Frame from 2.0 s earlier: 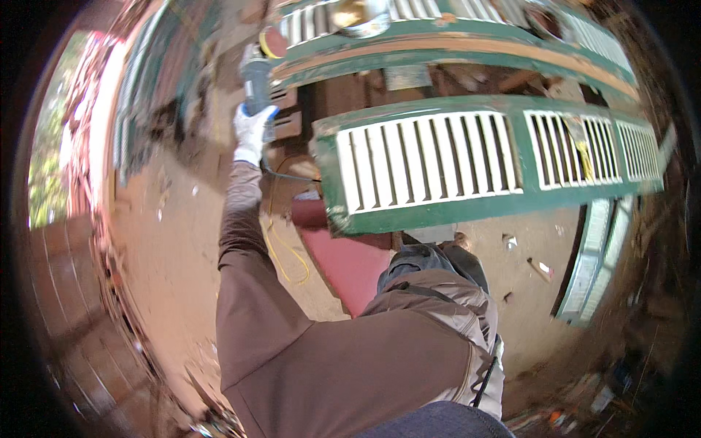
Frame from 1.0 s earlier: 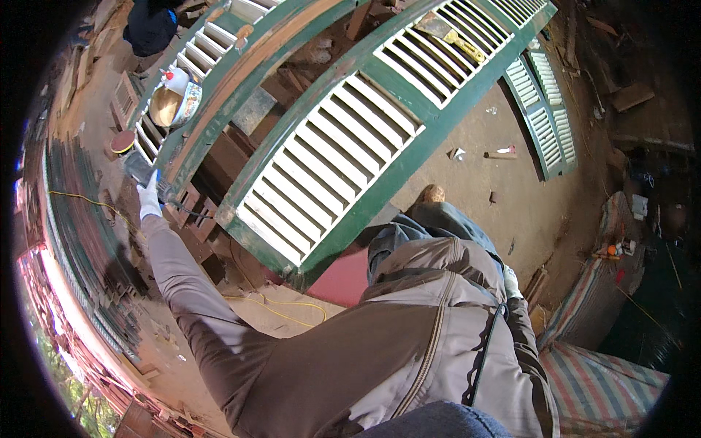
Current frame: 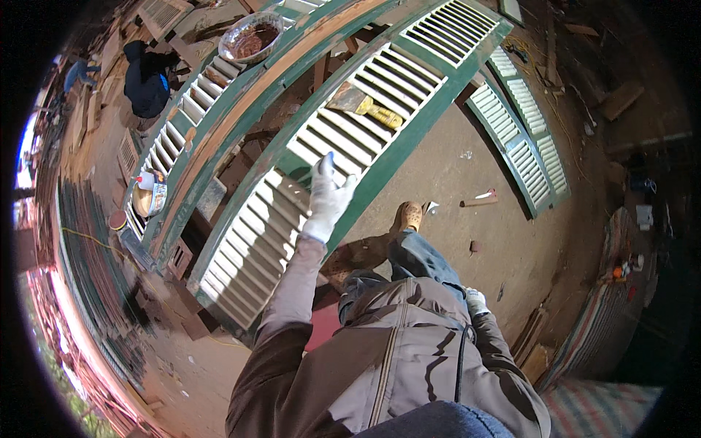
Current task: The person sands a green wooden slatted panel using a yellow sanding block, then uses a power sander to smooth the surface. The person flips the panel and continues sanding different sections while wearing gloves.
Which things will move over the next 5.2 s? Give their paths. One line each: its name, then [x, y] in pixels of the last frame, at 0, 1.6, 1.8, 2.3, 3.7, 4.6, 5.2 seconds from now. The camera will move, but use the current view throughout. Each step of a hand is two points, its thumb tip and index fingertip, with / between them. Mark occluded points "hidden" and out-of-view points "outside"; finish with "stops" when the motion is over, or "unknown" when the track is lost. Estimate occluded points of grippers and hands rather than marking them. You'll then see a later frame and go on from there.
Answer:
yellow-handled scraper: [365, 106] [199, 125] [205, 118] [205, 111] [320, 28] hidden hidden
green shutter panel with white slats: [509, 142] [509, 142] [509, 142] [509, 142] [509, 142] [509, 142] [480, 115]
left hand: [348, 177]/[328, 152] [199, 144]/[203, 138] [208, 134]/[218, 130] [208, 129]/[222, 130] [446, 110]/[435, 82] [507, 138]/[499, 130] [505, 137]/[501, 130]
right hand: [463, 292]/[460, 290] [482, 229]/[481, 225] [486, 236]/[484, 235] [489, 240]/[487, 236] [511, 232]/[508, 233] [530, 167]/[530, 173] [514, 139]/[520, 133]

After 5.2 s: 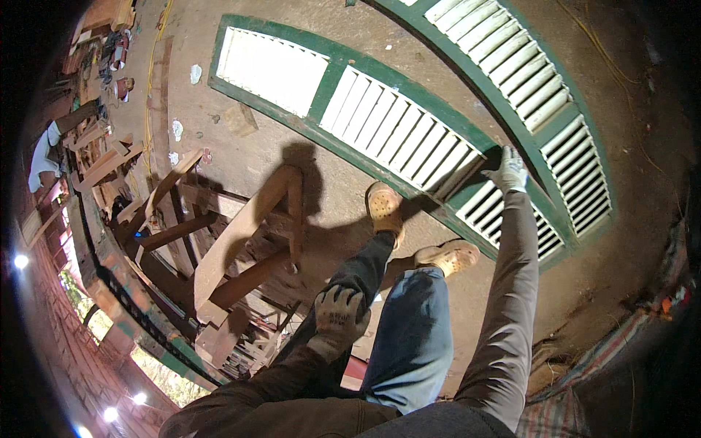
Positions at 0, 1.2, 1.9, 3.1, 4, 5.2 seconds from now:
green shutter panel with white slats: [399, 131] [367, 202] [370, 206] [346, 191] hidden [203, 390]
left hand: [366, 314]/[360, 296] [326, 172]/[313, 176] [289, 180]/[295, 176] [283, 190]/[288, 185] outside outside
right hand: [477, 173]/[499, 143] [451, 250]/[463, 240] [427, 225]/[445, 224] [418, 203]/[421, 207] [528, 322]/[530, 292] [164, 419]/[160, 402]

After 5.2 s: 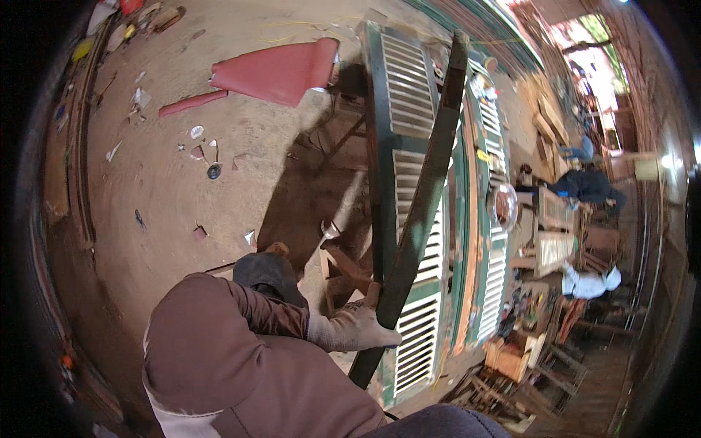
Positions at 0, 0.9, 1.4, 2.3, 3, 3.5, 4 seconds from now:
green shutter panel with white slats: [405, 268] [437, 171] [445, 187] [450, 157] [438, 63] [416, 51] [423, 52]
left hand: [399, 338]/[377, 303] [484, 219]/[449, 234] [502, 211]/[464, 208] [377, 53]/[380, 57] [394, 5]/[403, 14] outside/[395, 15] outside/[401, 18]
right hand: [433, 344]/[429, 340] [485, 249]/[478, 252] [489, 263]/[484, 262] [487, 202]/[502, 195] [444, 88]/[469, 109] [419, 99]/[438, 120] [434, 87]/[455, 112]

